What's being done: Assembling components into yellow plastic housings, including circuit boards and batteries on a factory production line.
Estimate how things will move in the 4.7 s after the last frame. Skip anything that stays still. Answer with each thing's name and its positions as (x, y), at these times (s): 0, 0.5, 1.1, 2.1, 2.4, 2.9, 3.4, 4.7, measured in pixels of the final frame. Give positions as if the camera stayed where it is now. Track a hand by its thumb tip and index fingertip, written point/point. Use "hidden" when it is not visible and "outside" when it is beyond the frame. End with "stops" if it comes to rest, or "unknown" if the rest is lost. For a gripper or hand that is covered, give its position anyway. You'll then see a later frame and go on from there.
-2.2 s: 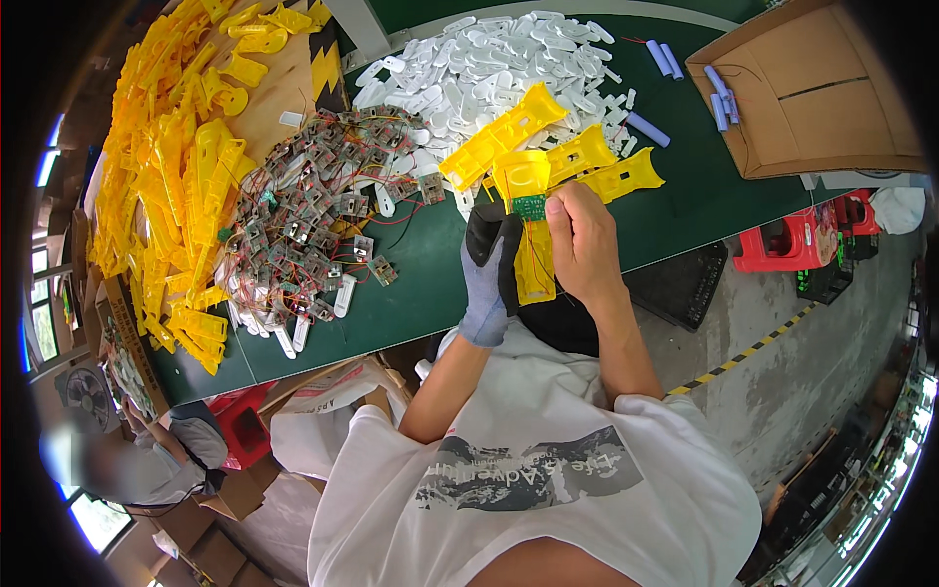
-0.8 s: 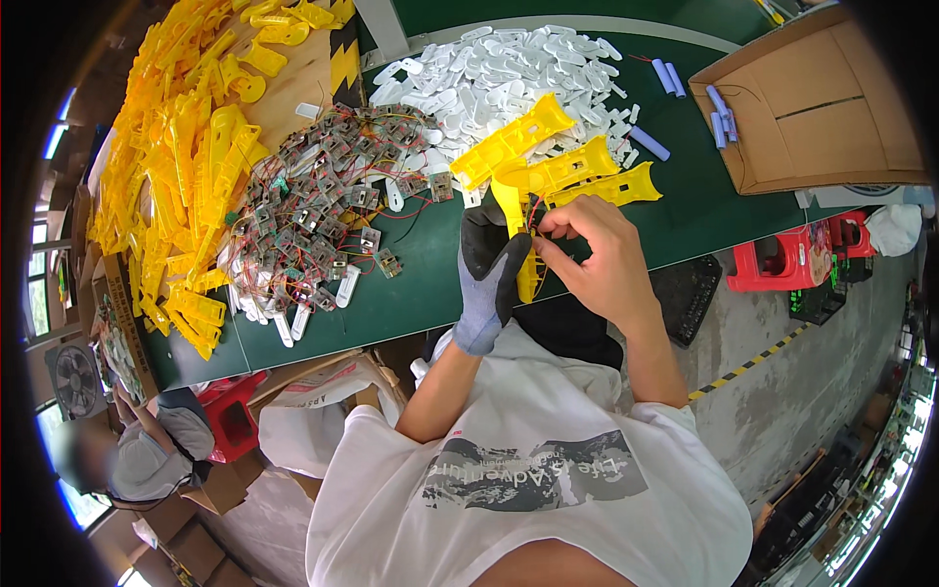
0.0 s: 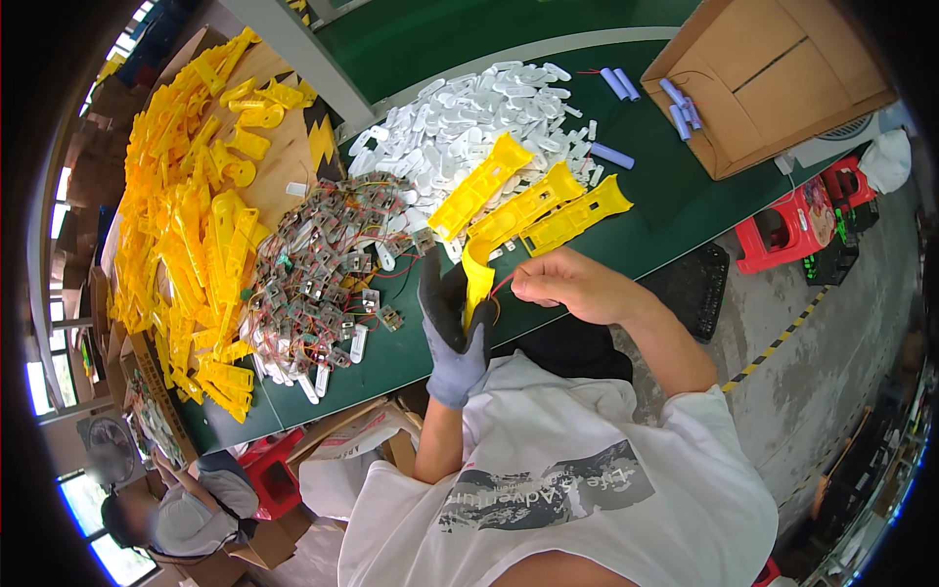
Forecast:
yellow plastic housing: (477, 282) (480, 298) (492, 288) (504, 290) (506, 291) (509, 297) (473, 271) (513, 299)
green circuit board with wires: (494, 271) (479, 280) (492, 263) (500, 266) (504, 268) (503, 271) (445, 261) (475, 320)
left hand: (483, 307)/(439, 261) (460, 272)/(470, 258) (475, 253)/(482, 242) (486, 267)/(480, 255) (493, 273)/(486, 257) (492, 277)/(491, 260) (426, 286)/(401, 257) (495, 316)/(491, 307)
right hand: (512, 282)/(536, 305) (550, 135)/(560, 127) (574, 145)/(575, 135) (506, 286)/(498, 249) (509, 285)/(499, 251) (512, 289)/(499, 249) (513, 307)/(514, 257) (597, 233)/(597, 218)

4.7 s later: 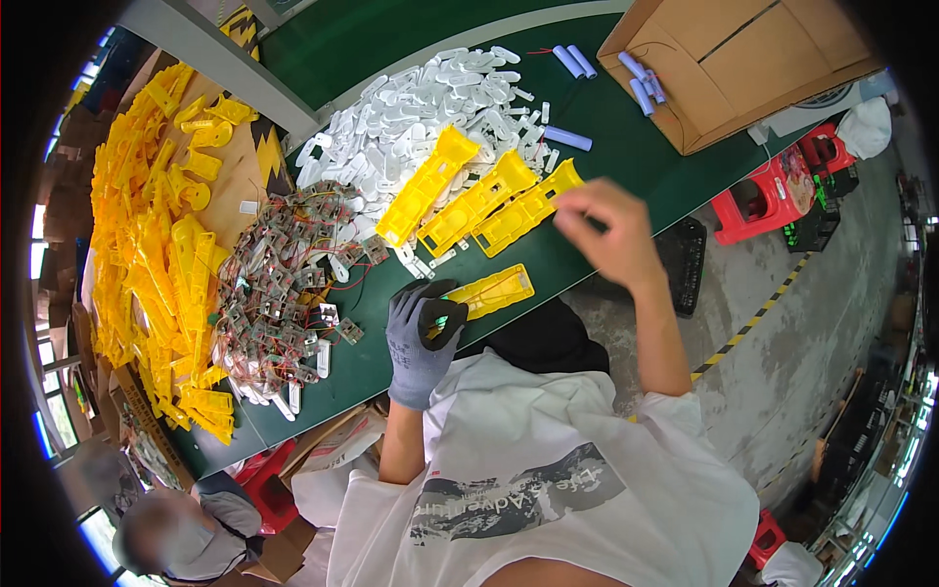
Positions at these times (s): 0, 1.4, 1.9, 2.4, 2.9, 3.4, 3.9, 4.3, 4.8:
yellow plastic housing: (477, 298) (472, 296) (419, 335) (408, 337) (417, 334) (443, 323) (441, 325) (440, 319) (442, 317)
green circuit board with wires: (439, 323) (463, 313) hidden hidden hidden (424, 343) hidden hidden hidden
purple cylindrical battery: (568, 138) (488, 292) (437, 325) (422, 332) (426, 331) (453, 317) stops
small white plastic strip: hidden hidden (449, 253) (467, 291) (483, 333) (488, 298) stops
left hand: (460, 316)/(454, 308) (471, 317)/(464, 286) (420, 351)/(413, 328) (401, 359)/(396, 335) (403, 355)/(400, 333) (433, 342)/(428, 316) stops
right hand: (559, 222)/(557, 206) (506, 287)/(486, 263) (461, 248)/(476, 246) (488, 291)/(476, 280) (507, 333)/(496, 326) (497, 299)/(490, 287) (500, 303)/(504, 291) (490, 305)/(491, 295) (484, 293)/(484, 287)

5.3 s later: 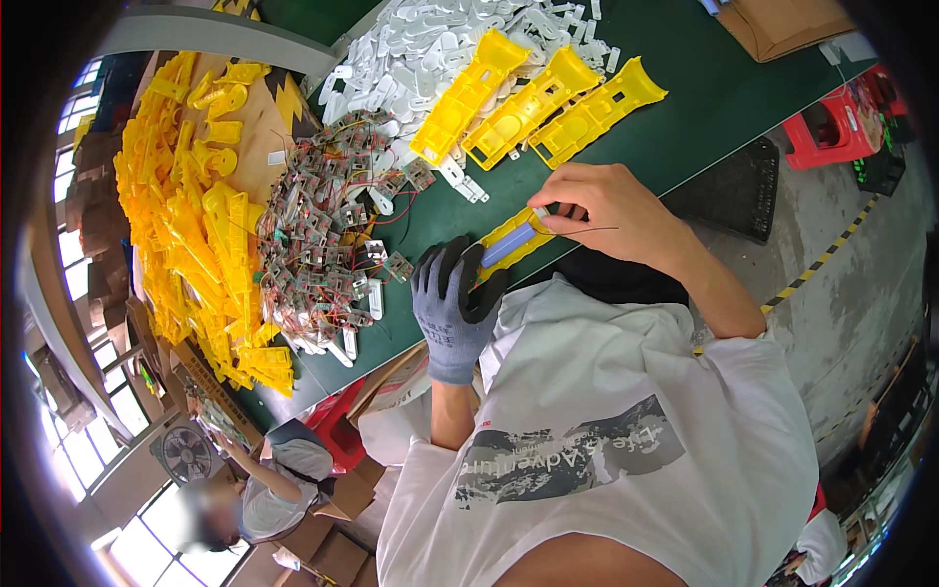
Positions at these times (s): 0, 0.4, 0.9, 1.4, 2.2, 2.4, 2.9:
yellow plastic housing: (499, 247) (505, 244) (522, 172) outside stops
purple cylindrical battery: (508, 244) (513, 239) (518, 182) (443, 7) outside stops
small white plastic strip: (541, 213) (545, 207) (543, 184) hidden hidden hidden hidden
purple cylindrical battery: outside outside outside outside outside outside (616, 12)
left hand: (494, 275)/(478, 247) (501, 275)/(481, 232) (486, 225)/(490, 163) outside outside outside outside
right hand: (552, 227)/(547, 212) (549, 219)/(543, 199) (565, 200)/(554, 173) (540, 221)/(544, 215) (554, 202)/(560, 197) (548, 202)/(553, 199) (582, 192)/(582, 191)

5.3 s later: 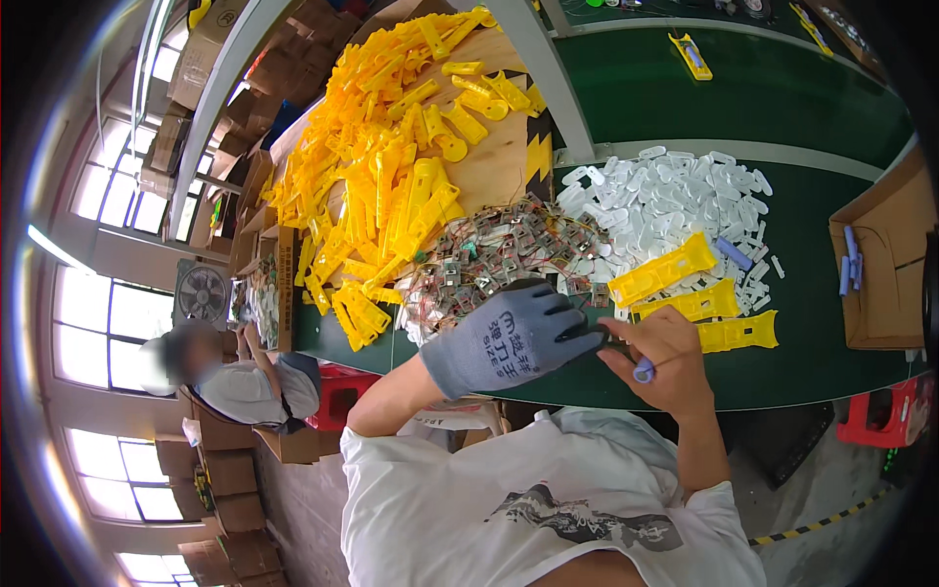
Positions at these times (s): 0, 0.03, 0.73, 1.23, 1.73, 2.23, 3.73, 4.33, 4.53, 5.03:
purple cylindrical battery: (644, 371) (638, 370) (678, 356) (681, 344) (672, 326) (692, 387) (705, 374) (692, 419) (720, 389) (712, 339)
green circuit board with wires: (609, 340) (602, 339) (626, 331) hidden hidden hidden (674, 374) (650, 430) (692, 384) (671, 324)
yellow plastic housing: hidden hidden (417, 195) (619, 286) (651, 302) (632, 365) (543, 247) (572, 232) (578, 256) (654, 336)
left hand: (554, 351)/(587, 326) (554, 355)/(585, 332) (425, 230)/(407, 205) (586, 320)/(606, 268) (598, 326)/(629, 285) (589, 360)/(620, 330) (597, 274)/(573, 240) (603, 266)/(598, 221) (601, 296)/(575, 244) (648, 350)/(649, 304)
right hand: (605, 352)/(609, 326) (601, 354)/(605, 330) (648, 329)/(652, 325) (654, 317)/(669, 311) (656, 329)/(677, 312) (655, 395)/(645, 353) (675, 382)/(674, 347) (639, 451)/(659, 407) (677, 405)/(682, 365) (680, 310)/(672, 340)

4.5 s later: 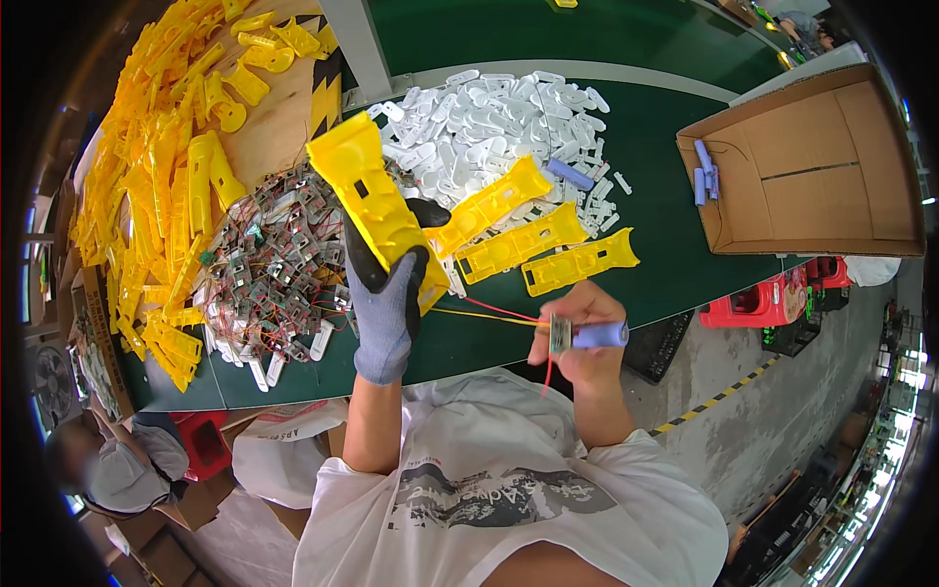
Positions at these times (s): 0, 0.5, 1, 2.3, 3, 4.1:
purple cylindrical battery: (599, 335) (567, 275) (549, 290) (551, 299) (544, 302) (573, 349)
green circuit board with wires: (559, 335) (510, 266) (500, 278) (501, 282) (498, 284) (458, 302)
yellow plastic housing: (379, 210) (491, 283) (499, 294) (501, 303) (501, 308) (483, 312)
left hand: (416, 252)/(372, 196) (489, 301)/(476, 247) (479, 285)/(487, 259) (485, 294)/(496, 280) (478, 298)/(490, 287) (429, 307)/(424, 276)
right hand: (547, 362)/(540, 315) (519, 249)/(515, 284) (509, 259)/(527, 282) (512, 272)/(532, 290) (506, 274)/(530, 293) (520, 350)/(536, 298)

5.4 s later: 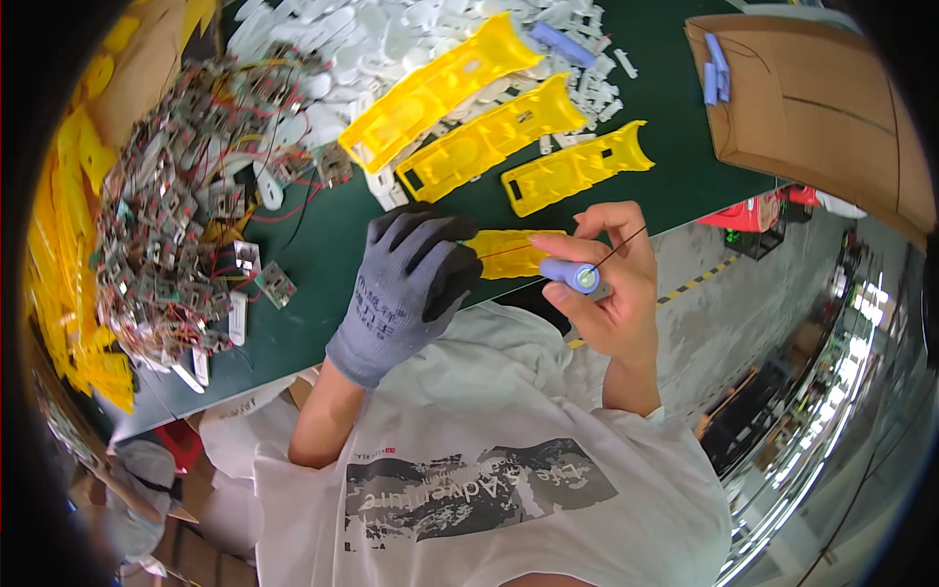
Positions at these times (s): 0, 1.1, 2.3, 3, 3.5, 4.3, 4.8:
purple cylindrical battery: (569, 273) (495, 260) (443, 271) (439, 270) (443, 274) (448, 272) (440, 264)
yellow plastic housing: (491, 252) (487, 249) (420, 271) (418, 270) (422, 275) (428, 271) (427, 263)
small white plastic strip: hidden hidden (525, 229) (517, 261) (495, 259) (499, 250) hidden
left hand: (458, 280)/(466, 257) (473, 282)/(470, 250) (409, 297)/(399, 266) (402, 298)/(392, 263) (405, 301)/(398, 268) (411, 302)/(401, 271) (411, 295)/(393, 266)
right hand: (543, 277)/(543, 242) (515, 265)/(513, 258) (527, 249)/(537, 238) (521, 257)/(529, 247) (504, 266)/(499, 262) (516, 267)/(515, 250) (482, 191)/(483, 184)

